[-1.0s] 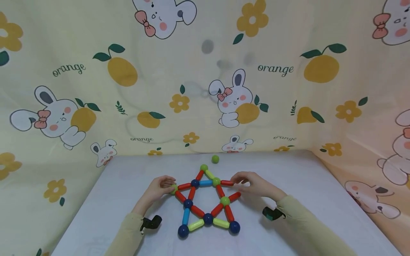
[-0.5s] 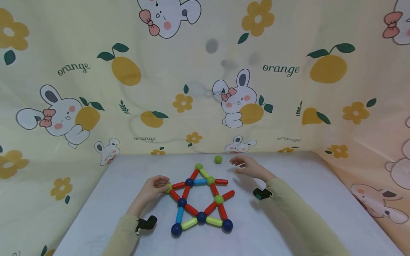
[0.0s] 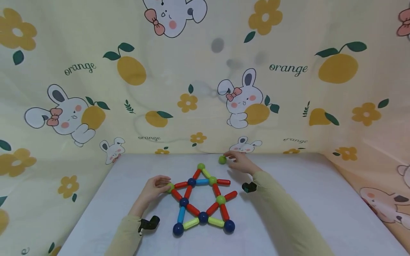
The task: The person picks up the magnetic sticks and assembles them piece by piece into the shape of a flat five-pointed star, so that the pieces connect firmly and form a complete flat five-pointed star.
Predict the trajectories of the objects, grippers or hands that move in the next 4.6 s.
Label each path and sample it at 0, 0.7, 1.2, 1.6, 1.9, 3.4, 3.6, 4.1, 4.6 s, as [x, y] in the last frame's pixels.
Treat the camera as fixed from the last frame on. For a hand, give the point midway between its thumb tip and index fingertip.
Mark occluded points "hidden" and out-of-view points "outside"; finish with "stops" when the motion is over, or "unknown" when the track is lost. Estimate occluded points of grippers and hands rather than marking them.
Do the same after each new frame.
green magnetic ball: [222, 160] [221, 166] [229, 169] [235, 183] stops
left hand: [175, 182] [175, 183] [175, 183] [175, 183] [175, 183] [175, 183] [175, 183] [191, 177] [229, 184]
right hand: [230, 160] [224, 165] [231, 168] [238, 179] [237, 181] [236, 185] [236, 186] [238, 185] [239, 182]

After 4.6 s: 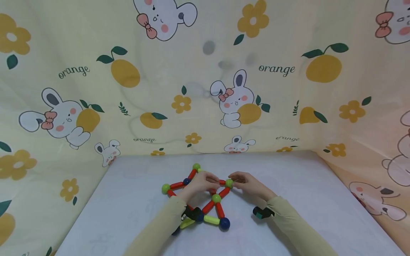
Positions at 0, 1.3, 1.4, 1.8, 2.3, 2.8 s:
left hand: [224, 183] [227, 187] [227, 187] [226, 180] [190, 168] [165, 181]

